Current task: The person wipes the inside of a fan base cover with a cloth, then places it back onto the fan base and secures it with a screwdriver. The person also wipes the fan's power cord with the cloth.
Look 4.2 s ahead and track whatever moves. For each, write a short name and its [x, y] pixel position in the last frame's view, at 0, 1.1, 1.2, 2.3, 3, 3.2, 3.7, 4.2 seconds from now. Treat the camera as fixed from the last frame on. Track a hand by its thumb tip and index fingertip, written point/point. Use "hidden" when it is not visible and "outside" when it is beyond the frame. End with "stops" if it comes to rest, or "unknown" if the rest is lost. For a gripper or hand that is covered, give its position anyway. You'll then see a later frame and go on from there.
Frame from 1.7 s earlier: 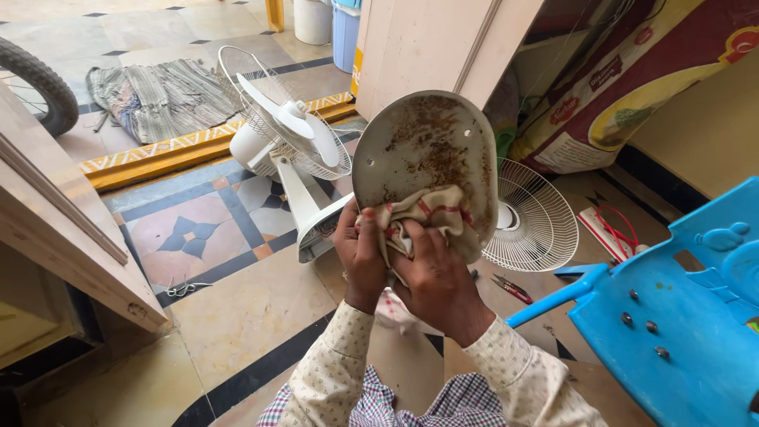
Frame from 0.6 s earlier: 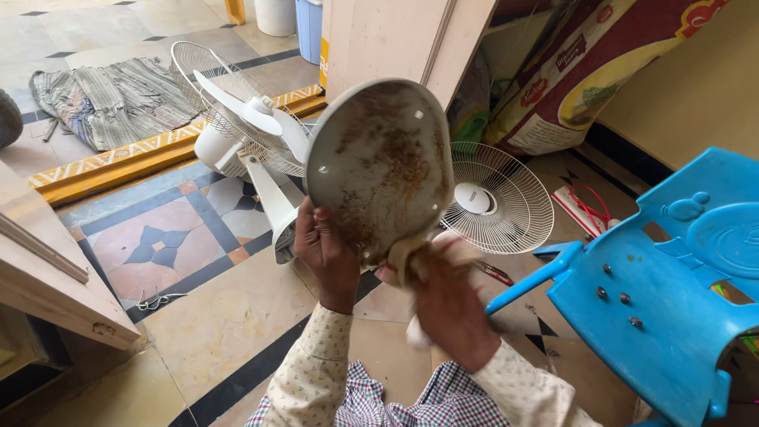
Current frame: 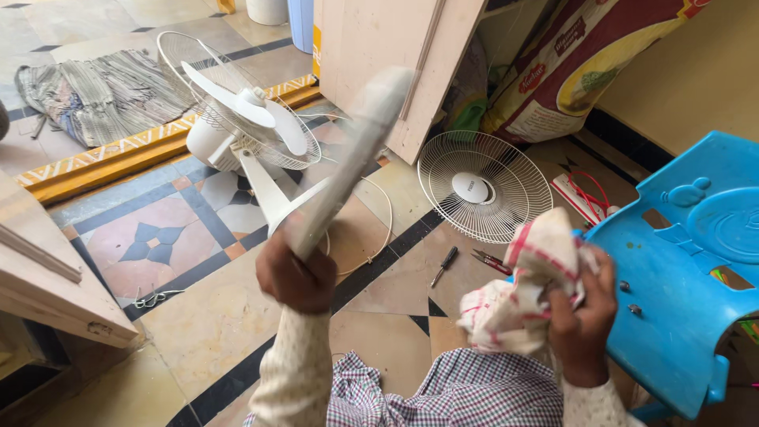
rusty white fan base cover: [352, 163] [539, 339] [550, 336] [591, 313] stops
white cloth with red checks: [528, 285] [467, 341] [471, 339] [488, 313] [355, 309] [353, 309] stops
white power cord: [389, 219] [389, 219] [389, 219] [389, 219] [389, 219] [383, 213] [373, 209] [373, 208]
left hand: [308, 241]/[290, 224] [584, 343]/[559, 330] [589, 346]/[569, 337] [490, 362]/[480, 318] [325, 265]/[311, 261] [331, 262]/[321, 261] [328, 253]/[322, 255] [322, 259]/[319, 257]
right hand: [557, 290]/[566, 254] [464, 344]/[455, 313] [463, 347]/[454, 313] [533, 342]/[523, 290] [350, 231]/[345, 230] [348, 218]/[335, 229] [323, 228]/[326, 225] [322, 227]/[321, 229]

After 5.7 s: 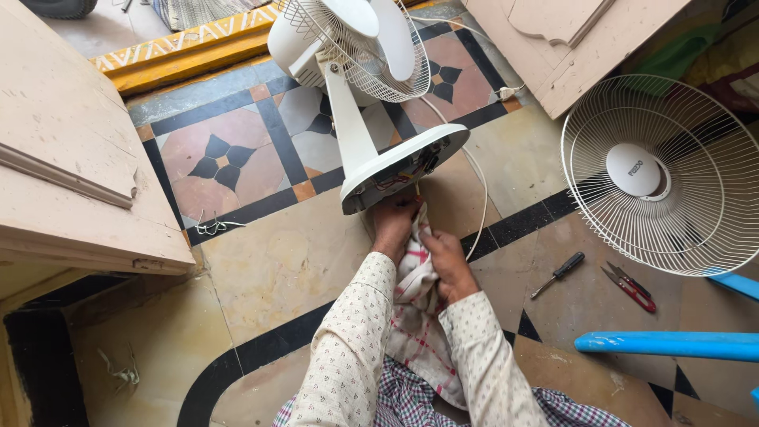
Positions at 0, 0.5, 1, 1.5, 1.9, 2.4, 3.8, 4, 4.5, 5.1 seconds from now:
white cloth with red checks: [417, 302] [468, 300] [474, 307] [452, 319] [457, 314] [476, 322] [481, 319] [471, 309] [481, 316] [475, 318]
white power cord: [484, 213] [459, 271] [495, 213] [487, 223] [486, 218] [500, 209] [401, 255] [439, 271] [468, 266] [466, 275]
left hand: [417, 202]/[418, 198] [418, 208]/[428, 215] [420, 231]/[433, 243] [415, 224]/[426, 228] [411, 217]/[422, 224] [428, 223]/[436, 222] [418, 260]/[431, 262] [417, 259]/[428, 262] [410, 257]/[421, 257] [415, 255]/[417, 258]
right hand: [419, 236]/[412, 239] [546, 249]/[540, 232] [409, 285]/[414, 260] [444, 288]/[460, 266] [426, 278]/[434, 256] [462, 270]/[465, 250] [477, 222]/[487, 202] [472, 218]/[472, 213] [544, 205]/[540, 190] [486, 209]/[496, 216]

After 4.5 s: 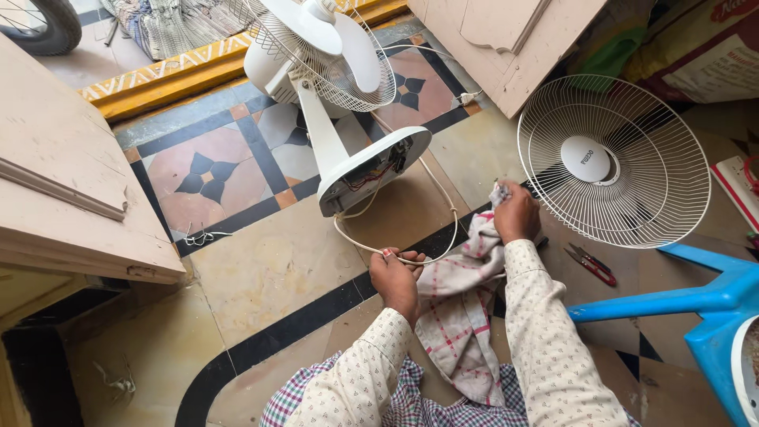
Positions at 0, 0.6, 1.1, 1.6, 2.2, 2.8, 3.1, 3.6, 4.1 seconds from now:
white cloth with red checks: [460, 302] [455, 305] [461, 316] [449, 317] [461, 320] [460, 300] [469, 293] [450, 322] [452, 326]
white power cord: [441, 254] [442, 265] [446, 250] [453, 218] [453, 218] [467, 253] [462, 236] [482, 248] [483, 255]
left hand: [388, 250]/[399, 250] [392, 248]/[395, 251] [426, 259]/[385, 246] [452, 210]/[447, 220] [456, 244]/[455, 250] [414, 279]/[415, 280] [367, 254]/[371, 257] [410, 260]/[415, 255] [401, 240]/[403, 243]
right hand: [506, 195]/[501, 181] [456, 203]/[467, 210] [464, 248]/[451, 239] [440, 270]/[443, 261] [473, 252]/[463, 249] [515, 206]/[509, 213] [538, 205]/[531, 210] [424, 275]/[435, 263] [432, 288]/[441, 279]

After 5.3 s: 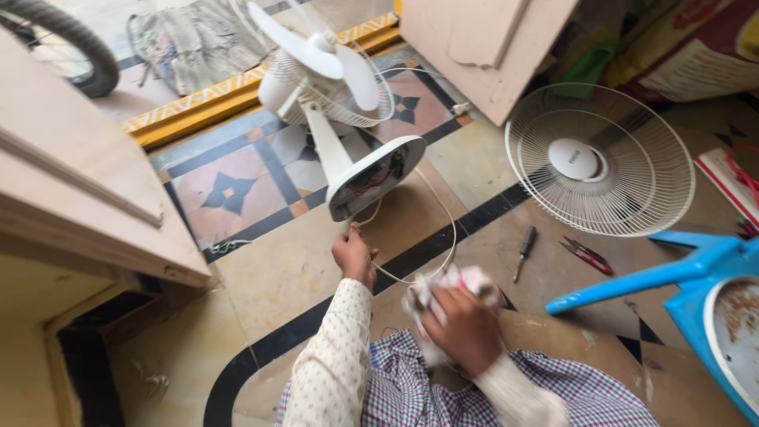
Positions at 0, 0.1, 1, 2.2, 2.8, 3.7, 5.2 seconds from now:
rusty white fan base cover: [735, 342] [735, 342] [735, 342] [735, 342] [735, 342] [735, 342] outside
white cloth with red checks: [441, 306] [448, 349] [447, 381] [448, 374] [448, 373] [446, 368] [457, 331]
white power cord: [446, 259] [437, 260] [414, 270] [415, 266] [420, 264] [419, 263] [428, 248]
left hand: [354, 225]/[361, 232] [346, 223]/[349, 229] [328, 225]/[326, 225] [328, 225]/[325, 224] [333, 224]/[326, 223] [329, 220]/[325, 221] [440, 262]/[442, 255]
right hand: [426, 313]/[432, 294] [449, 358]/[453, 333] [443, 349]/[444, 325] [445, 344]/[446, 316] [446, 343]/[445, 318] [445, 337]/[452, 307] outside

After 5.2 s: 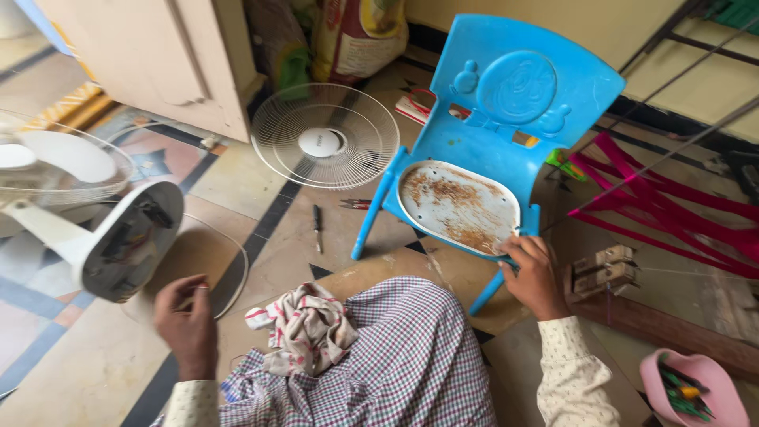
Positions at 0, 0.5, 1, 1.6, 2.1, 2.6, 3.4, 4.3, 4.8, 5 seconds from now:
rusty white fan base cover: [458, 208] [455, 198] [299, 240] [278, 275] [235, 254] [252, 258] [250, 254] [238, 258] [213, 259] [207, 257]
white table fan: [59, 213] [59, 213] [59, 213] [59, 213] [59, 213] [59, 213] [27, 195] [64, 221] [64, 214] [59, 217]
white power cord: [243, 273] [243, 273] [243, 273] [243, 273] [243, 273] [186, 323] [192, 317] [220, 327] [261, 244] [261, 244]
left hand: [201, 285]/[200, 279] [265, 309]/[261, 296] [268, 311]/[278, 300] [186, 280]/[206, 281] [91, 283]/[86, 278] [119, 292]/[67, 270] [107, 274]/[96, 274] [175, 312]/[162, 297] [203, 307]/[147, 300] [190, 310]/[161, 303]
right hand: [505, 264]/[502, 249] [473, 269]/[471, 265] [323, 365]/[311, 351] [315, 282]/[306, 268] [255, 248]/[249, 240] [267, 252]/[265, 245] [266, 245]/[264, 241] [250, 249]/[249, 248] [198, 251]/[228, 224] [189, 251]/[225, 207]

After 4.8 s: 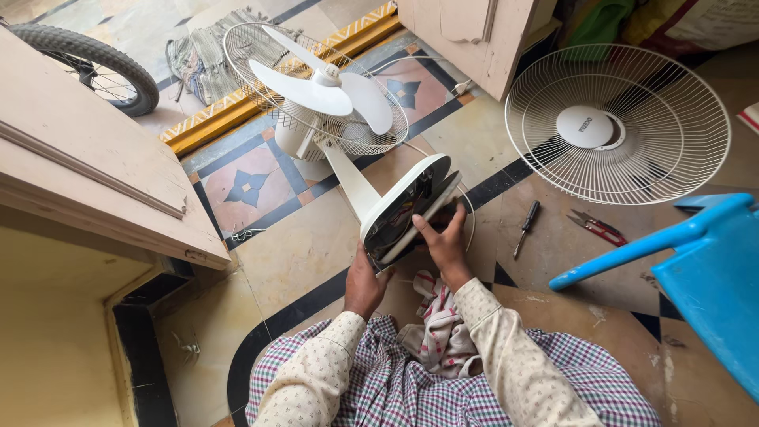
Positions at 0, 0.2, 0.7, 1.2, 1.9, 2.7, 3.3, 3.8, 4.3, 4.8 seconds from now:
rusty white fan base cover: [422, 218] [417, 212] [408, 210] [405, 207] stops
white table fan: [334, 136] [331, 137] [332, 145] [322, 157] [327, 157] stops
white power cord: [472, 225] [467, 220] [396, 276] [371, 280] [375, 279] stops
left hand: [396, 267]/[359, 235] [385, 263]/[367, 242] [384, 270]/[371, 252] [368, 256]/[364, 253] [364, 254]/[359, 251] [365, 252]/[356, 255] [365, 257]/[360, 260] [365, 259]/[360, 257] [376, 263]/[364, 264] [375, 254]/[362, 262]
right hand: [416, 217]/[454, 196] [409, 215]/[459, 177] [403, 211]/[451, 157] [401, 202]/[444, 158] [397, 201]/[442, 156] [397, 202]/[441, 156] [394, 199]/[438, 156] [396, 199]/[438, 156] [392, 205]/[433, 157] [394, 207]/[437, 162]

